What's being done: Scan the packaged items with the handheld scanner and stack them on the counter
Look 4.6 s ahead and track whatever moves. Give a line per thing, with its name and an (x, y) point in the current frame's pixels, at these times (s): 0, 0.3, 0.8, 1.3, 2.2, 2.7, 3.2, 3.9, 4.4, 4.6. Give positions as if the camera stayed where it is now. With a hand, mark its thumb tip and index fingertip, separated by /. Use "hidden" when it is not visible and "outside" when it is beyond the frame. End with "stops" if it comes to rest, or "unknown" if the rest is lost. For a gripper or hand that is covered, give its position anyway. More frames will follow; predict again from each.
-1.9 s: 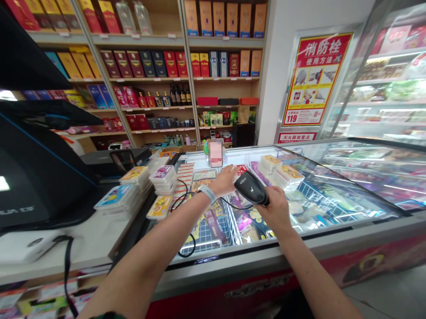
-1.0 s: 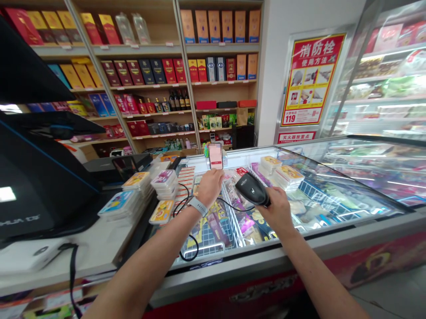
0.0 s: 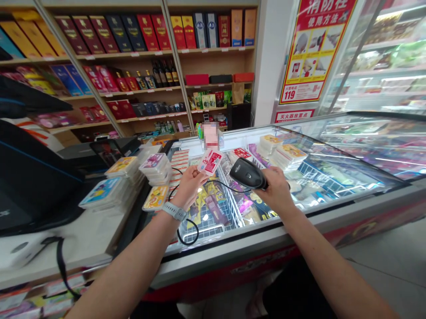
red-label plastic pack: (210, 162) (210, 162) (208, 161) (159, 181) (154, 197) stops
red-label plastic pack: (242, 153) (242, 153) (242, 153) (242, 153) (242, 153) (242, 152) (237, 154) (204, 163) stops
left hand: (210, 172)/(205, 168) (210, 171)/(205, 169) (206, 169)/(202, 168) (147, 193)/(151, 186) (194, 193)/(200, 176) (243, 164)/(244, 154) (234, 164)/(237, 161) (206, 172)/(202, 172) (210, 173)/(207, 168) (210, 173)/(207, 167)

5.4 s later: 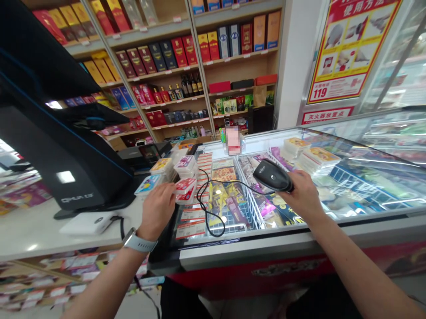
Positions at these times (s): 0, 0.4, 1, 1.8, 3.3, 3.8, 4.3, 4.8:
black handheld barcode scanner: (272, 175) (275, 174) (286, 168) (283, 169) (268, 180) (266, 183) (267, 183) (270, 178)
purple-label plastic pack: hidden hidden hidden (261, 158) (235, 171) (233, 170) stops
left hand: (174, 193)/(178, 187) (174, 201)/(182, 197) (260, 172)/(258, 160) (268, 169)/(260, 157) (233, 180)/(228, 174) (235, 180)/(228, 174) (233, 181)/(227, 175) (230, 179)/(225, 173)
right hand: (276, 187)/(279, 182) (278, 185)/(282, 182) (285, 180)/(292, 178) (284, 180)/(290, 177) (272, 190)/(274, 186) (270, 193)/(274, 190) (270, 193)/(273, 188) (273, 188)/(277, 183)

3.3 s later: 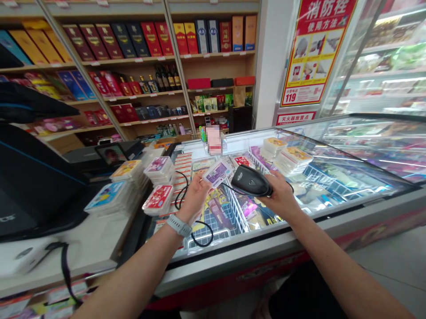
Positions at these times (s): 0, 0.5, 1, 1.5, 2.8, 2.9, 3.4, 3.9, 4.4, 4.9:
black handheld barcode scanner: (251, 182) (250, 184) (250, 184) (253, 179) (268, 168) (266, 170) (263, 172) (263, 172) (260, 173) (257, 174)
purple-label plastic pack: (217, 173) (215, 173) (214, 172) (212, 172) (156, 195) stops
red-label plastic pack: (242, 161) (242, 161) (242, 161) (242, 161) (242, 161) (242, 161) (231, 167) (221, 172) (210, 177) (207, 176)
left hand: (215, 183)/(210, 177) (217, 184)/(210, 177) (215, 184)/(209, 178) (212, 182)/(206, 176) (183, 207)/(191, 193) (202, 205)/(206, 190) unknown
right hand: (255, 192)/(257, 187) (253, 195)/(257, 191) (254, 194)/(256, 190) (257, 189)/(260, 184) (265, 182)/(272, 173) (264, 182)/(271, 178) (263, 183)/(268, 179) (264, 182)/(270, 179) (261, 184)/(267, 183) (259, 186)/(263, 180)

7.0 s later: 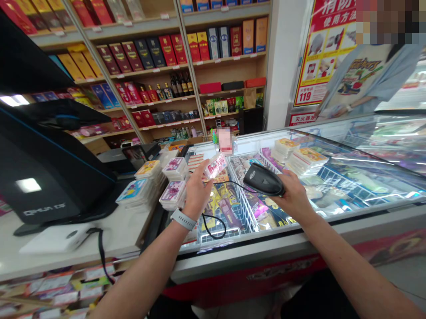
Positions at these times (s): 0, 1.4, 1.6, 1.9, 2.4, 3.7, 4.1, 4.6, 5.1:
red-label plastic pack: (215, 166) (172, 188) stops
blue-label plastic pack: hidden hidden hidden hidden hidden (219, 174) (219, 174) (218, 165) (218, 164)
left hand: (211, 179)/(209, 161) (223, 192)/(227, 179) (240, 179)/(242, 169) (260, 170)/(257, 158) (254, 179)/(255, 175) (213, 185)/(212, 173) (212, 185)/(215, 168) (216, 179)/(211, 164) (216, 177)/(209, 164)

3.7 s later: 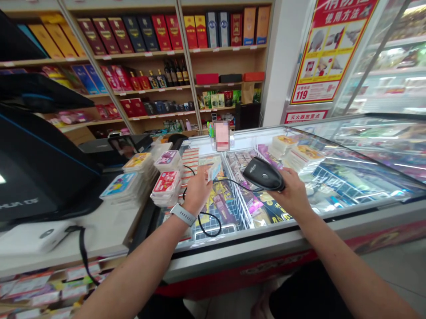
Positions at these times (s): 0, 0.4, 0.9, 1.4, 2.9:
blue-label plastic pack: (215, 170) (217, 170) (217, 161) (217, 159) (200, 151)
left hand: (209, 181)/(209, 169) (208, 181)/(211, 164) (213, 175)/(207, 159) (212, 173)/(206, 159) (192, 167)/(187, 150)

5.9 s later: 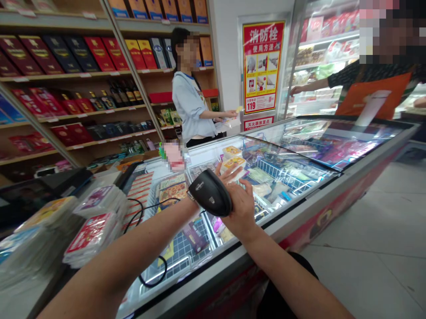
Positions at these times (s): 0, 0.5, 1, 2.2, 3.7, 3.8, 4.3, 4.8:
black handheld barcode scanner: (211, 193) (212, 190) (209, 192) (202, 200) (201, 201) (200, 202) (201, 202) (202, 199)
yellow-label plastic pack: (232, 165) (231, 162) hidden (161, 196) (140, 193) (114, 192) (72, 236) (77, 235)
left hand: (229, 178)/(231, 175) (227, 172)/(228, 160) unknown
right hand: (222, 200)/(218, 193) (220, 199)/(220, 195) (215, 201)/(216, 194) (208, 211)/(208, 202) stops

